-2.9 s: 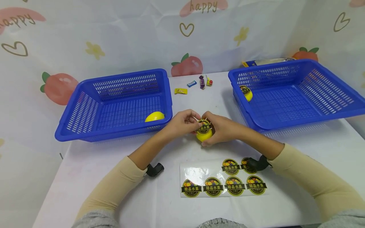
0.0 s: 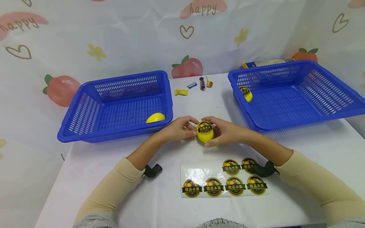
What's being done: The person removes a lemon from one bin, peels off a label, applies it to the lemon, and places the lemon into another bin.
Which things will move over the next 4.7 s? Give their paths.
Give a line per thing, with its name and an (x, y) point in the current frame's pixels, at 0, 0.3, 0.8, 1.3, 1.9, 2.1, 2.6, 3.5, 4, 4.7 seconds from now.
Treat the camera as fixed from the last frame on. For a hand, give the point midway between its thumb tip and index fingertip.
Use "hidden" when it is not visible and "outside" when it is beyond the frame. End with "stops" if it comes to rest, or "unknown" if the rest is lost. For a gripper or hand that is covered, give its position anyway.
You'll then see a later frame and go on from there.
yellow lemon: (205, 132) (207, 133) (212, 127) (233, 105) (266, 82) (272, 81) (274, 91) (266, 97) (262, 94) (265, 96)
round black and gold label: (205, 128) (206, 130) (212, 123) (234, 99) (267, 77) (273, 75) (275, 86) (268, 91) (264, 89) (265, 92)
left hand: (196, 130) (196, 132) (196, 131) (189, 121) (185, 113) (184, 113) (181, 112) (155, 109) (153, 117) (155, 119)
right hand: (202, 132) (201, 136) (208, 129) (228, 107) (260, 82) (267, 82) (270, 93) (266, 99) (264, 95) (265, 96)

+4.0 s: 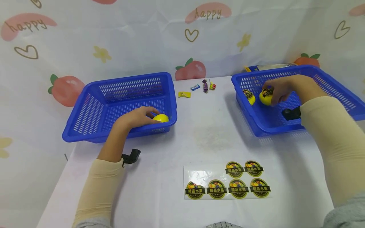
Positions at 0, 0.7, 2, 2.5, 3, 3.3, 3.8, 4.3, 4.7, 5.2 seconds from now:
yellow lemon: (267, 97) (270, 99) (276, 99) stops
yellow lemon: (161, 119) (161, 119) (161, 104) (173, 104) (203, 125) (207, 134) (205, 130) (203, 132) (205, 131) (208, 131)
round black and gold label: (234, 169) (234, 169) (234, 169) (234, 169) (234, 169) (234, 169) (234, 169) (234, 169) (234, 169) (229, 164)
left hand: (157, 119) (159, 120) (162, 103) (174, 103) (203, 125) (208, 132) (209, 126) stops
right hand: (267, 98) (268, 99) (256, 109) (253, 111) (249, 106) (240, 112) (230, 141) (239, 175) (241, 175) (235, 167)

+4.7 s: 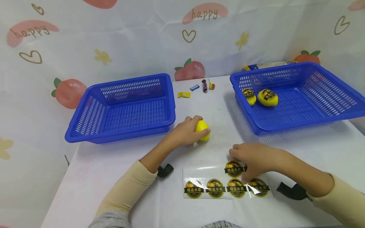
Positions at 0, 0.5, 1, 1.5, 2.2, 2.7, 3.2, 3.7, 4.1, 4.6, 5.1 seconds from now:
sheet of round fruit labels: (226, 180) (219, 176) (217, 174) (214, 174) stops
round black and gold label: (233, 168) (227, 163) (223, 161) (220, 160) (214, 150) (209, 137) (206, 125) stops
left hand: (205, 125) (206, 124) (204, 136) (214, 161) (206, 150) (203, 138) (200, 125) (199, 123) (199, 123) (199, 124) (196, 127)
right hand: (239, 174) (233, 165) (229, 163) (225, 162) (226, 161) (216, 140) (209, 128) (202, 128) stops

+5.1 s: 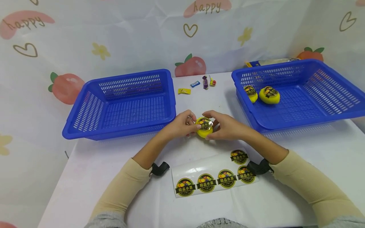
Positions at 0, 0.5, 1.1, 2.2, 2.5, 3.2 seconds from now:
yellow lemon: (204, 128) (204, 128) (203, 129) (207, 128) (206, 129) (223, 118)
round black and gold label: (205, 124) (204, 124) (203, 126) (207, 125) (208, 126) (226, 114)
left hand: (196, 125) (195, 125) (195, 125) (199, 128) (192, 119) (177, 112)
right hand: (203, 127) (202, 122) (204, 121) (203, 129) (204, 130) (220, 120)

